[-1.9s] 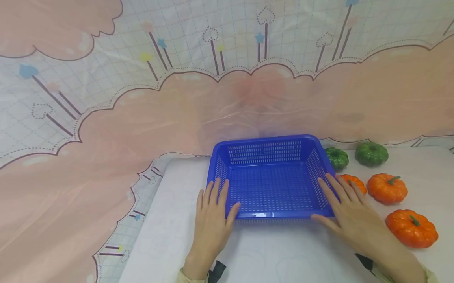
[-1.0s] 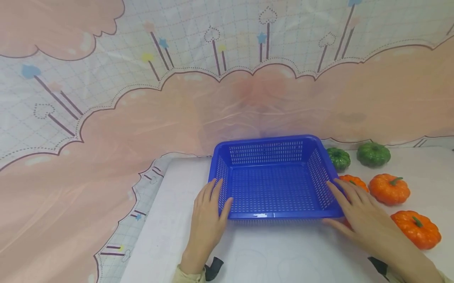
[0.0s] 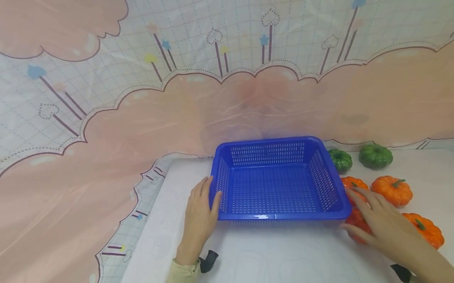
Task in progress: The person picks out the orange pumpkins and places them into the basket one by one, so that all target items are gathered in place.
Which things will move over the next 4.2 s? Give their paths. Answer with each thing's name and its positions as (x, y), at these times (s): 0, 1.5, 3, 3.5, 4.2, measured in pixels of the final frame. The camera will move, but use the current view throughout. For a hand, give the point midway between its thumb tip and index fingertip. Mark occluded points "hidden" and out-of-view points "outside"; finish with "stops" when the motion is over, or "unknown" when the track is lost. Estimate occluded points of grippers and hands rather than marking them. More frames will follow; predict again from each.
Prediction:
small orange pumpkin: (360, 225) (360, 225) (365, 223) (367, 217) (370, 207)
right hand: (337, 209) (350, 220) (351, 219) (354, 213) (357, 204)

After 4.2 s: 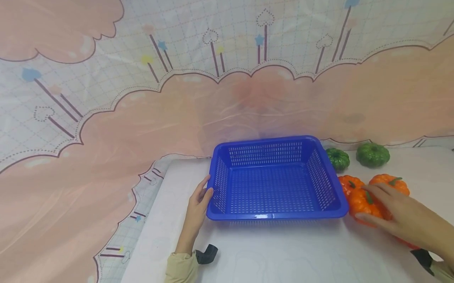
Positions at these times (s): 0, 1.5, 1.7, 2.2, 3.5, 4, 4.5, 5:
small orange pumpkin: (367, 205) (356, 186) (351, 185) (339, 181) (309, 175) (297, 173) (289, 172) (282, 171)
right hand: (354, 202) (342, 183) (339, 181) (327, 178) (297, 172) (284, 170) (276, 169) (270, 168)

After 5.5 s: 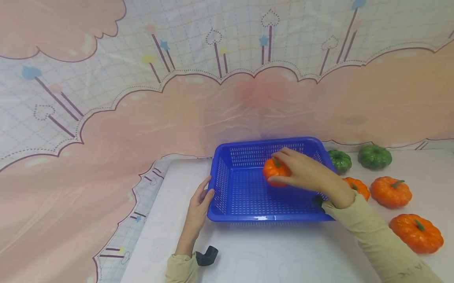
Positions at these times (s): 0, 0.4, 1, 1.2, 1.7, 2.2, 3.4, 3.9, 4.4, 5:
small orange pumpkin: (277, 172) (273, 172) (269, 173) (267, 173) (265, 173) (261, 173) (253, 172) stops
right hand: (265, 169) (262, 169) (258, 170) (256, 171) (254, 171) (251, 170) (242, 170) stops

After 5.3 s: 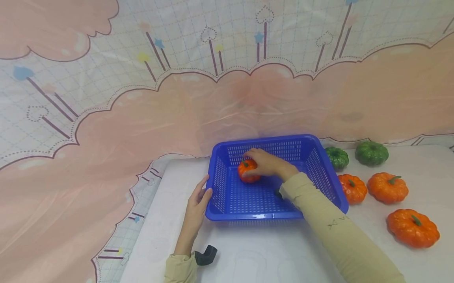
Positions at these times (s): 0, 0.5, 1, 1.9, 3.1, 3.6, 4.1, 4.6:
right hand: (238, 166) (237, 164) (238, 163) (244, 163) (267, 163) (277, 163) (285, 163) (296, 163)

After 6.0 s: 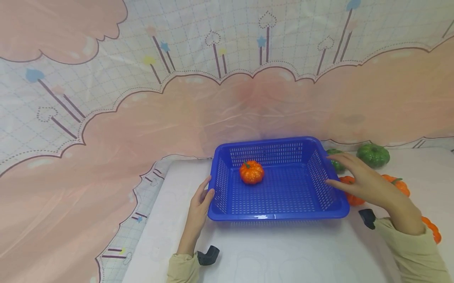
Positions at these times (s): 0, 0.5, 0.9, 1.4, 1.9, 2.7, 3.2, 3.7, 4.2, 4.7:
right hand: (322, 171) (329, 173) (334, 174) (341, 177) (342, 180) (341, 184) stops

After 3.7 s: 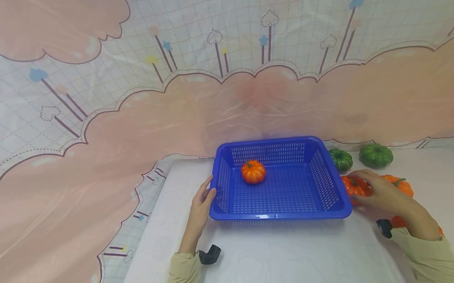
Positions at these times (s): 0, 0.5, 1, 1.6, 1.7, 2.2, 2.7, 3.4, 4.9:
small orange pumpkin: (356, 189) (356, 189) (357, 185) (356, 179) (355, 178) (355, 174) (356, 170) (355, 166) (339, 158)
right hand: (343, 188) (343, 188) (343, 185) (345, 179) (344, 179) (344, 175) (347, 171) (344, 166) (330, 159)

